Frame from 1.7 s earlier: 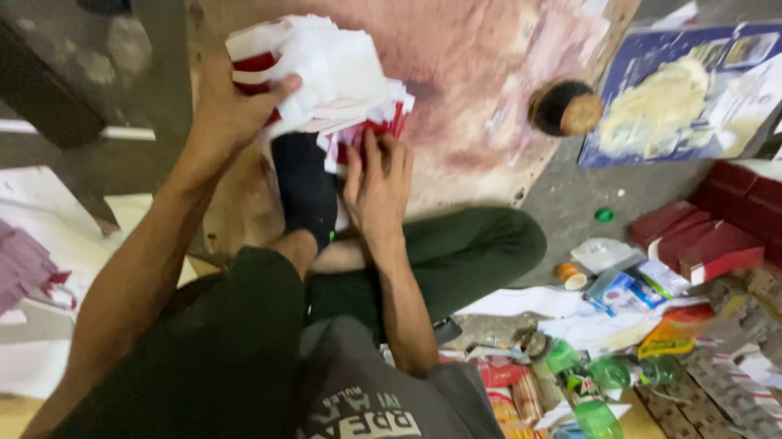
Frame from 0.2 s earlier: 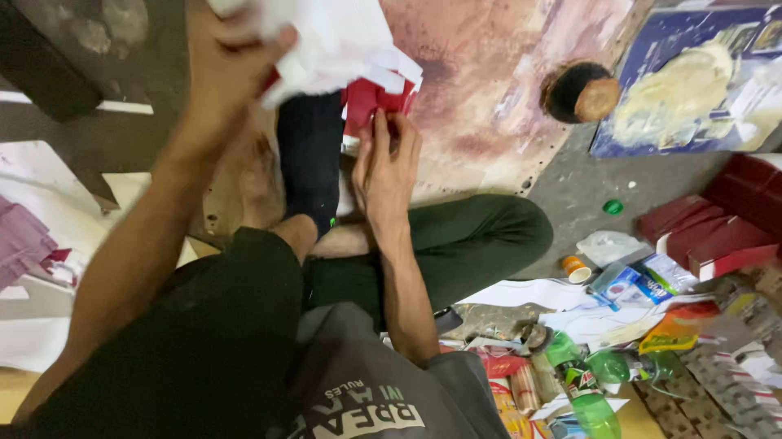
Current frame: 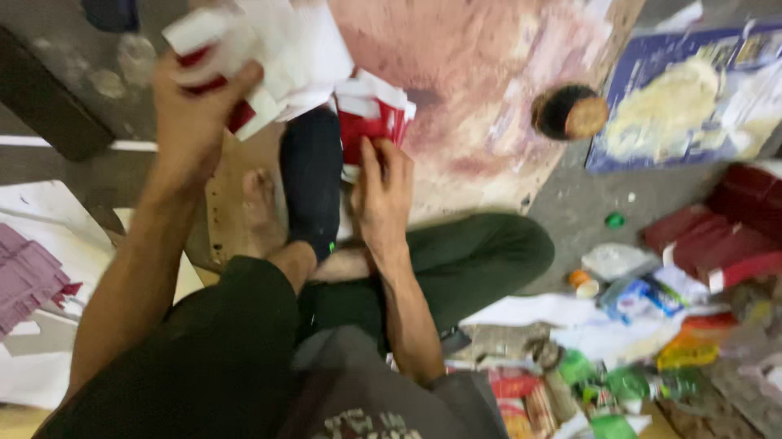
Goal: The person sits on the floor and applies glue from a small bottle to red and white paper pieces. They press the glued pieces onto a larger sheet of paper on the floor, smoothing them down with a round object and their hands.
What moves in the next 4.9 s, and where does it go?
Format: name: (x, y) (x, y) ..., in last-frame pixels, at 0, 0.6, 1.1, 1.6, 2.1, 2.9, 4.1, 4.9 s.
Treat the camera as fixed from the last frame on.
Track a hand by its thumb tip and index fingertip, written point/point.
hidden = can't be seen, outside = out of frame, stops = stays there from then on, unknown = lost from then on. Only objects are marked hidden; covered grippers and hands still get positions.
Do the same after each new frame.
bunch of white-backed red paper pieces: (266, 61) (334, 91) (338, 89) (339, 88) (337, 88) (336, 85) (353, 119) (347, 119)
left hand: (254, 69)/(241, 39) (329, 112)/(323, 90) (333, 112)/(323, 87) (323, 97)/(311, 72) (336, 110)/(323, 81) (325, 103)/(313, 84) (347, 124)/(334, 95) (355, 133)/(341, 99)
right hand: (367, 172)/(368, 143) (376, 162)/(385, 140) (371, 166)/(383, 142) (372, 164)/(381, 140) (370, 164)/(380, 143) stops

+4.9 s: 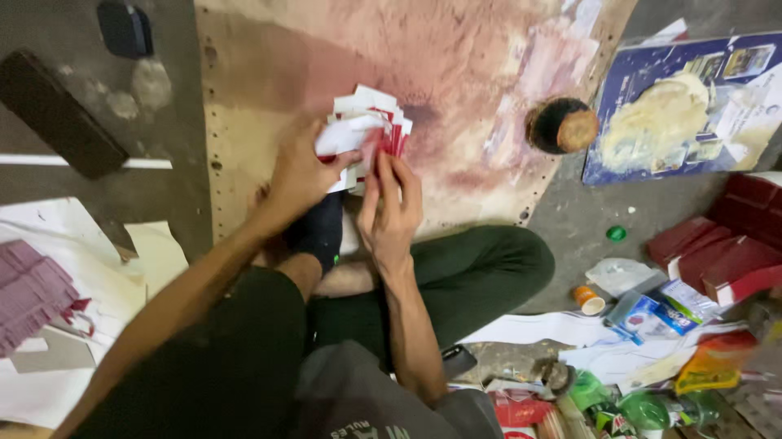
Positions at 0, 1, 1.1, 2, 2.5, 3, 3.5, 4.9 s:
stack of red and white paper cards: (384, 124) (384, 124) (384, 124) (345, 142) (319, 135) (334, 134) (381, 119) (397, 137)
bunch of white-backed red paper pieces: (346, 137) (364, 157) (362, 155) hidden hidden hidden hidden hidden
left hand: (353, 150)/(340, 117) (366, 158)/(352, 130) (365, 166)/(352, 115) (370, 168)/(379, 127) (364, 175)/(358, 93) (323, 116)/(295, 58) (385, 135)/(385, 119) (409, 158)/(411, 72)
right hand: (371, 179)/(377, 161) (380, 165)/(386, 157) (379, 164)/(384, 159) (390, 159)/(391, 116) (420, 104)/(443, 76) (376, 154)/(408, 113) (402, 143)/(447, 110) (454, 165)/(447, 101)

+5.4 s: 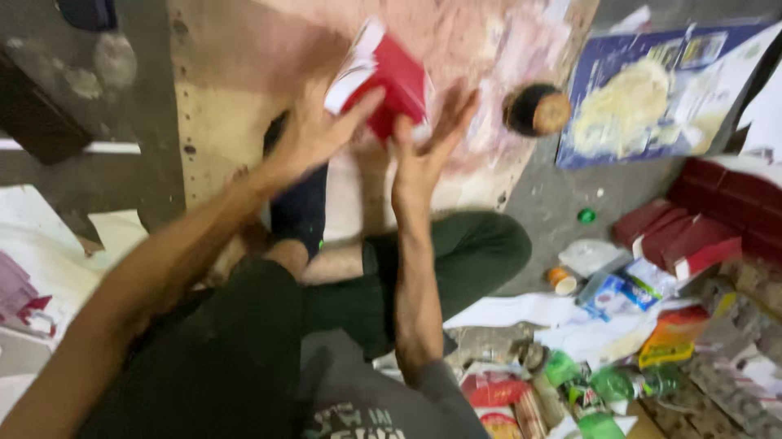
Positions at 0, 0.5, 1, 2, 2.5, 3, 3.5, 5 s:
stack of red and white paper cards: (384, 80) (386, 117) (355, 89) (350, 113) (356, 119) (346, 122) (380, 102) (360, 77)
left hand: (379, 112)/(380, 82) (351, 128)/(365, 87) (356, 133)/(328, 38) (347, 111)/(342, 78) (340, 97)/(339, 94) (341, 132)/(344, 104) (380, 88)/(378, 65) (332, 76)/(342, 65)
right hand: (406, 127)/(464, 102) (459, 104)/(468, 69) (414, 137)/(417, 68) (360, 131)/(426, 103) (359, 132)/(406, 98) (357, 130)/(376, 91) (411, 75)/(443, 41) (368, 83)/(386, 49)

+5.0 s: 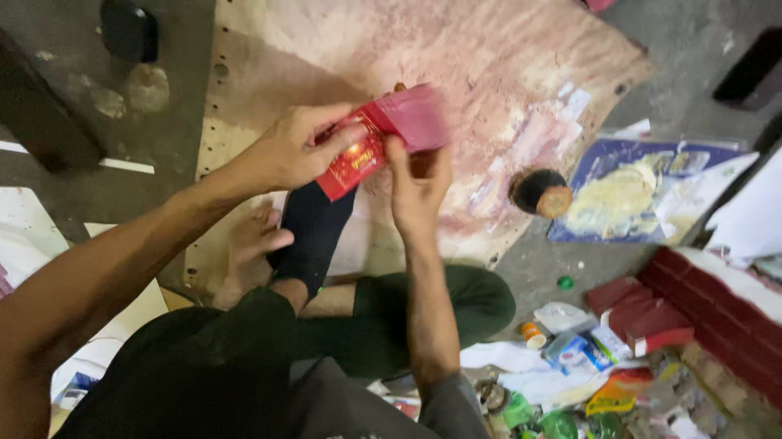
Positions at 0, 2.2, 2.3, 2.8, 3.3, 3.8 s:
stack of red and white paper cards: (385, 137) (662, 13) (509, 107) (376, 138) (372, 139) (386, 155)
right hand: (392, 144)/(414, 116) (618, 31)/(772, 16) (505, 112)/(635, 73) (359, 182)/(386, 146) (376, 155)/(452, 127) (386, 164)/(406, 139)

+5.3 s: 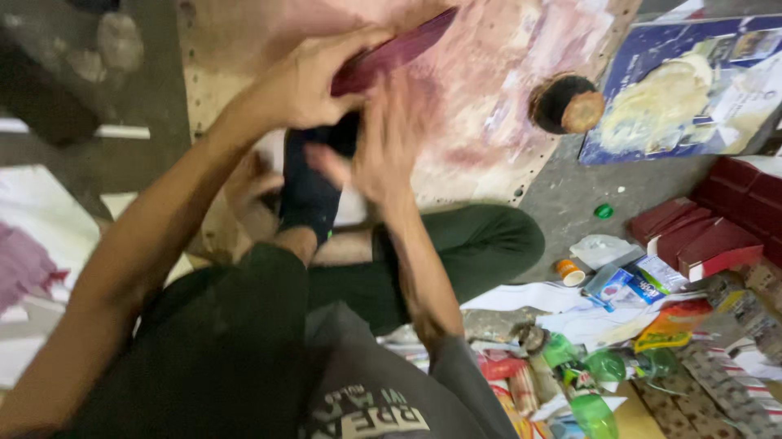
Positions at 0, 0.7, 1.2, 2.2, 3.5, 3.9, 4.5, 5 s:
stack of red and white paper cards: (389, 55) (363, 83) (373, 83) (372, 95) (365, 90) (364, 91) (372, 93) (372, 96)
left hand: (357, 102)/(382, 32) (345, 105)/(348, 48) (354, 110)/(366, 52) (353, 80)/(356, 63) (357, 67)/(352, 52) (359, 66)/(354, 54) (360, 75)/(364, 52) (362, 75)/(358, 52)
right hand: (319, 156)/(384, 74) (331, 128)/(386, 55) (387, 105)/(420, 63) (347, 133)/(408, 85) (368, 124)/(392, 87) (360, 118)/(386, 83) (362, 118)/(431, 71) (367, 124)/(425, 82)

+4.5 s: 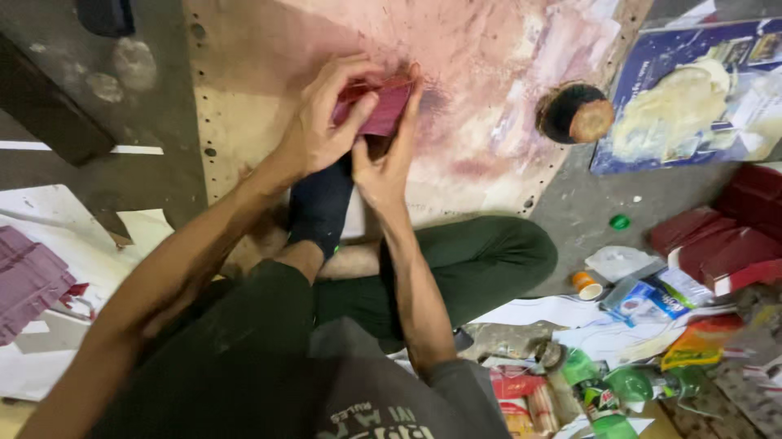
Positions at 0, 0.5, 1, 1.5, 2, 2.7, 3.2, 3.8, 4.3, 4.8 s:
stack of red and white paper cards: (376, 106) (377, 109) (373, 107) (368, 99) (380, 106) (373, 106) (380, 113) (383, 115) (380, 108) (405, 40)
left hand: (365, 90)/(368, 67) (367, 89)/(363, 67) (365, 84)/(361, 64) (367, 76)/(362, 66) (362, 79)/(370, 66) (359, 94)/(360, 71) (375, 113)/(385, 83) (379, 109)/(391, 86) (372, 106)/(379, 72) (344, 68)/(374, 25)
right hand: (367, 131)/(436, 83) (373, 137)/(429, 95) (370, 142)/(397, 107) (361, 137)/(381, 99) (362, 136)/(444, 97) (386, 125)/(464, 86) (386, 119)/(402, 92) (388, 114)/(408, 90) (432, 90)/(443, 57) (449, 53)/(512, 4)

